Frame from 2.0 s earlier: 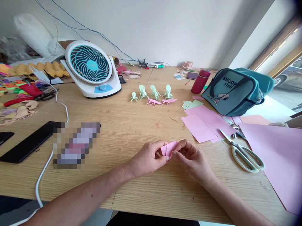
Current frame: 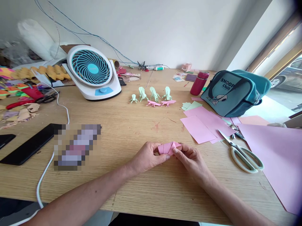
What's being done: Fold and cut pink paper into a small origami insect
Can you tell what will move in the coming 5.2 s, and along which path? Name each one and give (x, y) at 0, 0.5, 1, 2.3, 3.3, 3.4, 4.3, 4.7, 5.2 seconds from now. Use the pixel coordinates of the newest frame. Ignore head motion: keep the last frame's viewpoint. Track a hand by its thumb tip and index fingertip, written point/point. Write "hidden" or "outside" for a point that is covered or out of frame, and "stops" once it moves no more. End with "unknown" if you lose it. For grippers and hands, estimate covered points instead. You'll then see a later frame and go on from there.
small folded pink origami paper: (168, 148) (169, 148) (170, 147) (170, 147) (171, 145) (172, 145) (167, 157) (165, 156) (162, 147)
left hand: (173, 155)/(171, 159) (175, 161)/(168, 162) (173, 156)/(167, 159) (176, 152)/(179, 146) (173, 153)/(166, 158) (173, 154)/(166, 159) (172, 148)/(168, 154) (171, 147)/(165, 153) (164, 138)/(159, 145)
right hand: (173, 149)/(172, 158) (175, 146)/(177, 157) (175, 146)/(178, 156) (174, 149)/(174, 157) (178, 144)/(177, 153) (175, 147)/(175, 152) (169, 152)/(177, 163) (167, 155)/(172, 164) (169, 154)/(170, 160)

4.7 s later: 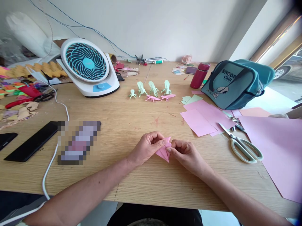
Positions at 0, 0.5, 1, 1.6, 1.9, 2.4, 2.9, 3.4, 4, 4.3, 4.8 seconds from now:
small folded pink origami paper: (165, 149) (161, 141) (167, 145) (169, 150) (169, 151) (166, 144) (169, 145) (169, 144) (168, 146) (168, 147) (165, 144)
left hand: (170, 141)/(164, 146) (163, 132)/(158, 139) (165, 142)/(161, 146) (166, 145)/(166, 152) (165, 146)/(165, 155) (160, 140)/(159, 148) (167, 141)/(164, 146) (167, 141)/(163, 144) (169, 145)/(164, 148) (170, 147)/(164, 149) (168, 141)/(163, 145)
right hand: (167, 148)/(172, 157) (168, 148)/(170, 154) (174, 142)/(175, 148) (170, 147)/(172, 151) (171, 147)/(172, 152) (180, 136)/(180, 141) (174, 139)/(176, 147) (171, 143)/(177, 151) (170, 143)/(173, 152) (173, 139)/(175, 152) (174, 150)/(167, 148)

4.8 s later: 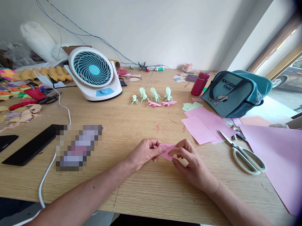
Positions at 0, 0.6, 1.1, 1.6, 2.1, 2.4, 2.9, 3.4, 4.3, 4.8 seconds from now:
left hand: (170, 149)/(164, 152) (173, 156)/(171, 157) (171, 160)/(169, 165) (167, 161)/(170, 162) (171, 161)/(167, 164) (173, 153)/(170, 158) (174, 154)/(170, 159) (175, 159)/(168, 159) (174, 157)/(166, 159) (174, 155)/(163, 162)
right hand: (175, 158)/(169, 155) (176, 160)/(171, 162) (174, 162)/(169, 164) (171, 159)/(172, 161) (167, 158)/(174, 159) (174, 154)/(176, 148) (173, 153)/(175, 156) (170, 156)/(179, 159) (171, 153)/(179, 158) (170, 155)/(176, 160)

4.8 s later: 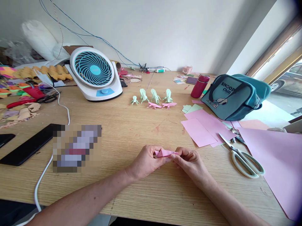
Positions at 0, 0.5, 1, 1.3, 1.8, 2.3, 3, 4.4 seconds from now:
small folded pink origami paper: (165, 153) (164, 151) (164, 153) (165, 152) (168, 158) (168, 159) (170, 156) (166, 157)
left hand: (174, 158)/(163, 164) (173, 156)/(160, 162) (174, 157)/(161, 160) (173, 157)/(169, 159) (173, 157)/(171, 164) (174, 156)/(171, 164) (173, 158)/(170, 161) (171, 153)/(167, 158)
right hand: (170, 157)/(175, 162) (175, 151)/(175, 157) (173, 155)/(175, 157) (172, 156)/(176, 158) (171, 156)/(175, 160) (174, 156)/(175, 156) (172, 155)/(174, 158) (166, 159)/(169, 163)

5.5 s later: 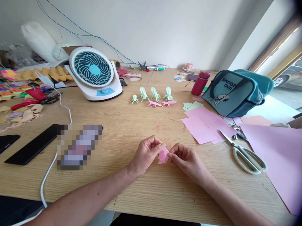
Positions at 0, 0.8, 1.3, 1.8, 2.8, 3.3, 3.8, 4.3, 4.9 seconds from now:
small folded pink origami paper: (163, 155) (164, 155) (164, 157) (166, 156) (171, 151) (171, 149) (170, 149) (168, 160) (167, 161)
left hand: (166, 143)/(161, 150) (170, 153)/(163, 156) (167, 147)/(164, 158) (168, 145)/(171, 153) (161, 147)/(175, 143) (165, 150)/(175, 148) (163, 149)/(172, 147) (163, 155)/(169, 158) (162, 168)/(172, 164)
right hand: (167, 154)/(170, 158) (168, 157)/(171, 163) (168, 157)/(171, 164) (166, 155)/(170, 161) (173, 149)/(174, 160) (176, 151)/(176, 149) (172, 150)/(172, 146) (172, 161)/(169, 165) (175, 165)/(170, 171)

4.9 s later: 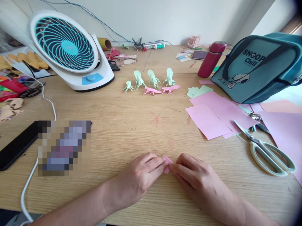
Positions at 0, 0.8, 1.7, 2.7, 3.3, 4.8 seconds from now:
left hand: (161, 173)/(174, 168) (162, 175)/(172, 169) (168, 164)/(169, 169) (169, 161)/(167, 165) (171, 160)/(167, 165) (169, 162)/(169, 163)
right hand: (177, 169)/(171, 175) (179, 179)/(171, 175) (176, 167)/(173, 174) (177, 162)/(176, 168) (182, 171)/(171, 167) (184, 181)/(172, 172)

